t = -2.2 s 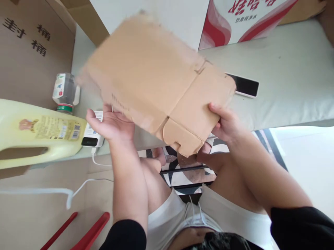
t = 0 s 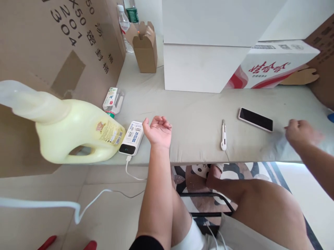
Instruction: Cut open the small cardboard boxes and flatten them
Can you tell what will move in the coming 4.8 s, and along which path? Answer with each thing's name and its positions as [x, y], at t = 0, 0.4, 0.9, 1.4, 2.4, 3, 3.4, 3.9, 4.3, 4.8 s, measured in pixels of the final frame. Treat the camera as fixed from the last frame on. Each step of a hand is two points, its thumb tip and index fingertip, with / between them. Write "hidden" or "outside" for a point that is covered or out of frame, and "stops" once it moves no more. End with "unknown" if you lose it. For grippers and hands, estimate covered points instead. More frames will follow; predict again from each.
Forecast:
small brown cardboard box: [145, 49] [145, 49] [144, 58] [143, 66] [201, 133] [210, 140] [204, 133] [203, 134] [200, 133] [195, 104]
left hand: [147, 118]/[159, 122] [147, 118]/[157, 118] [148, 118]/[154, 117] [140, 120]/[146, 118] unknown

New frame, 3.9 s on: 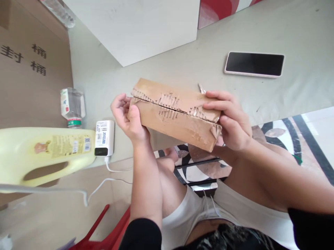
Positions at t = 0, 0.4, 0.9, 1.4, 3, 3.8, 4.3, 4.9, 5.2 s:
small brown cardboard box: [175, 114] [176, 114] [160, 76] [179, 90] [168, 96] [174, 95] [180, 93] [193, 97] [187, 92]
white utility knife: [202, 90] [202, 90] [202, 90] [202, 90] hidden hidden [230, 150] [257, 159] [265, 125]
left hand: [134, 108]/[126, 97] [126, 107]/[131, 97] unknown
right hand: [221, 120]/[204, 108] [222, 120]/[210, 93] [198, 141]/[184, 113] [207, 127]/[195, 107] unknown

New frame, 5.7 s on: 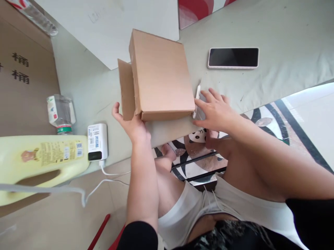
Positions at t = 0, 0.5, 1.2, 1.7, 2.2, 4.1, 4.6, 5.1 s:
small brown cardboard box: [158, 78] [152, 82] [157, 80] [162, 88] [156, 102] hidden outside outside
left hand: [137, 105]/[122, 101] [125, 111]/[125, 110] [117, 113]/[124, 118] [127, 105]/[127, 105] unknown
right hand: [194, 120]/[192, 100] [185, 110]/[181, 87] [195, 90]/[191, 94] [208, 81]/[202, 92] [208, 76]/[202, 89] unknown

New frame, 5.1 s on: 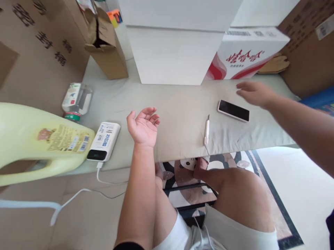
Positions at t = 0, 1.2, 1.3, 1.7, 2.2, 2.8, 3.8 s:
small brown cardboard box with torn flaps: [107, 47] [129, 85] [146, 105] [174, 128] [181, 125] [182, 122] [181, 127]
left hand: [131, 109]/[150, 111] [91, 125]/[100, 126] [92, 124]/[100, 124] [136, 109]/[134, 98] [146, 107]/[163, 103] [136, 112]/[152, 117] [156, 116]/[165, 107]
right hand: [229, 93]/[228, 91] [151, 105]/[146, 106] [174, 120]/[173, 121] [216, 142]/[216, 146] [230, 143]/[233, 142] [220, 135]/[223, 122] [218, 144]/[210, 129]

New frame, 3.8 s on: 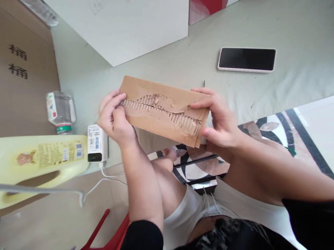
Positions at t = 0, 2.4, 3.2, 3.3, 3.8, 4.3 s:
small brown cardboard box with torn flaps: [164, 111] hidden [164, 97] [163, 97] [151, 117] [142, 114]
white utility knife: hidden hidden [202, 100] [201, 99] [262, 99] [227, 135]
left hand: [121, 110]/[124, 96] [149, 101]/[149, 104] [143, 109]/[155, 101] [143, 108]/[155, 101] [148, 114]/[158, 106] [149, 110]/[158, 103]
right hand: [197, 134]/[190, 111] [204, 110]/[191, 96] [202, 110]/[198, 96] [202, 111]/[196, 98] [242, 105]/[249, 100] [212, 137]/[189, 126]

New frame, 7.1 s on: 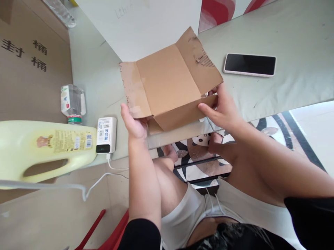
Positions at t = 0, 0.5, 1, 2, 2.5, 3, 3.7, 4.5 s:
small brown cardboard box with torn flaps: [168, 83] [176, 85] [163, 88] outside outside outside outside hidden
left hand: [113, 104]/[141, 99] [139, 101]/[136, 99] unknown
right hand: [198, 105]/[201, 91] [226, 85]/[216, 97] [223, 82]/[216, 87] [293, 73]/[305, 78] unknown

